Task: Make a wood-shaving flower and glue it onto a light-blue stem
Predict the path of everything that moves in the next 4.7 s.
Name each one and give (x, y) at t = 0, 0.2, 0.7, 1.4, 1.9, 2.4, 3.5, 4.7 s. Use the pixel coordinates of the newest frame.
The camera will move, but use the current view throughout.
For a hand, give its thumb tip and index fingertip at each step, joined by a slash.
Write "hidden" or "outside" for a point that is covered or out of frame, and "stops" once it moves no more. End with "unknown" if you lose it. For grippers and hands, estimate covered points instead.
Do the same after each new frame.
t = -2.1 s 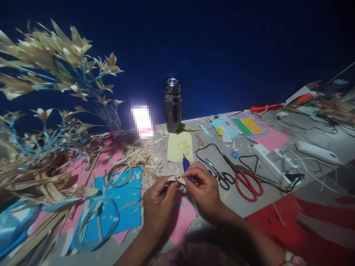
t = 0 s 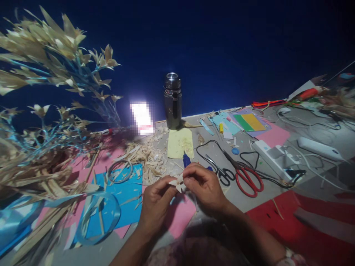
small wood-shaving flower: (178, 183) (176, 184) (170, 185) (171, 192) (170, 192) (166, 191) (163, 196) (130, 186)
left hand: (179, 185)/(180, 186) (179, 186)/(179, 186) (177, 187)/(174, 191) (178, 201)/(176, 182) (174, 193)/(171, 189) (172, 195)/(167, 193) (169, 197)/(165, 196) (138, 182)/(140, 186)
right hand: (184, 180)/(181, 179) (185, 181)/(182, 181) (177, 191)/(176, 192) (177, 189)/(180, 193) (173, 193)/(176, 195) (172, 196)/(175, 197) (169, 200)/(170, 200) (173, 134)/(173, 135)

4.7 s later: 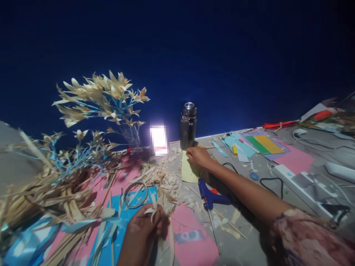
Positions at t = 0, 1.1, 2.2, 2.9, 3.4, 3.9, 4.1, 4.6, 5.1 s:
small wood-shaving flower: (153, 212) (168, 200) (182, 225) (177, 199) (176, 183) (180, 181) (180, 182) (178, 182) (179, 185)
blue hot glue gun: (209, 196) (209, 196) (209, 196) (209, 196) (213, 188) (215, 195) (216, 195) (216, 196) (209, 188)
left hand: (161, 209)/(160, 213) (173, 198)/(168, 199) (192, 224)/(182, 221) (186, 199)/(178, 200) (186, 182)/(177, 185) (189, 180)/(180, 184) (188, 181)/(180, 184) (187, 182)/(180, 185) (189, 185)/(179, 187)
right hand: (188, 155)/(188, 156) (182, 204)/(180, 204) (192, 218)/(194, 223) (216, 202)/(208, 194) (221, 194)/(215, 185) (221, 206)/(216, 207) (221, 204)/(220, 209) (221, 207)/(219, 210) (219, 195)/(213, 190)

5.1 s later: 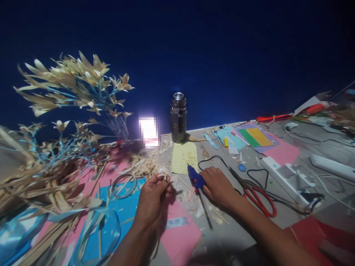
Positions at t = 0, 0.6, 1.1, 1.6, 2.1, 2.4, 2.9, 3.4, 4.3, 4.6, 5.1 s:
small wood-shaving flower: (163, 177) (171, 185) (183, 188) (185, 192) (185, 192) (184, 192) (182, 192) (181, 195) (183, 200) (182, 201) (180, 203)
left hand: (173, 177)/(164, 179) (179, 185)/(172, 186) (186, 192)/(183, 194) (187, 196)/(182, 197) (188, 195)/(185, 193) (188, 194)/(186, 193) (187, 194)/(185, 196) (182, 194)/(181, 195) (182, 202)/(182, 200) (177, 202)/(180, 198) (173, 205)/(176, 200)
right hand: (205, 186)/(200, 181) (180, 189)/(179, 187) (187, 177)/(190, 180) (187, 181)/(189, 183) (183, 185)/(184, 186) (182, 184)/(184, 185) (181, 186)/(183, 188) (184, 193)/(187, 187) (182, 203)/(186, 202) (181, 206)/(186, 202) (180, 208)/(182, 201)

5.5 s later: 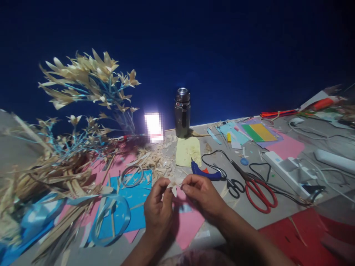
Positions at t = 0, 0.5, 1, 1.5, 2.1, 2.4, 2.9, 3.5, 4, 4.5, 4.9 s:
small wood-shaving flower: (174, 188) (168, 184) (173, 189) (173, 188) (171, 178) (175, 176) (176, 179) (174, 182) (177, 181) stops
right hand: (181, 188)/(183, 192) (183, 186)/(183, 185) (180, 188)/(177, 188) (180, 189)/(178, 191) (179, 176)/(178, 178) (180, 178)/(177, 176) (183, 177)/(179, 180) (185, 173)/(183, 175) (183, 175)/(181, 178) (182, 176)/(181, 179) (181, 178)/(180, 181)

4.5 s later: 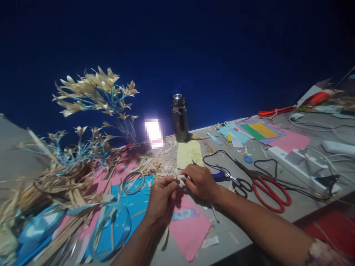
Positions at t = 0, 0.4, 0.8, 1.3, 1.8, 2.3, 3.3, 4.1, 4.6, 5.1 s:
left hand: (181, 181)/(176, 184) (180, 181)/(174, 185) (181, 180)/(175, 187) (182, 182)/(177, 189) (182, 186)/(179, 193) (183, 184)/(178, 186) (180, 182)/(179, 188) (178, 183)/(179, 181) (177, 183)/(179, 187) (173, 181)/(174, 181)
right hand: (183, 177)/(182, 179) (182, 179)/(181, 182) (182, 179)/(181, 182) (183, 181)/(179, 175) (186, 186)/(177, 177) (185, 181)/(182, 183) (187, 180)/(181, 173) (185, 178)/(183, 181) (184, 179)/(184, 183) (186, 171)/(185, 175)

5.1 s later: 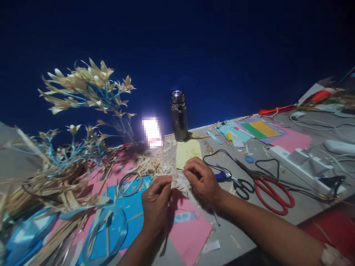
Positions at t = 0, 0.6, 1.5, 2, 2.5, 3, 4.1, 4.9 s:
right hand: (186, 172)/(185, 177) (182, 178)/(183, 183) (181, 174)/(182, 178) (183, 171)/(181, 174) (188, 166)/(192, 179) (179, 178)/(183, 183) (185, 167)/(184, 178) (180, 181)/(183, 186)

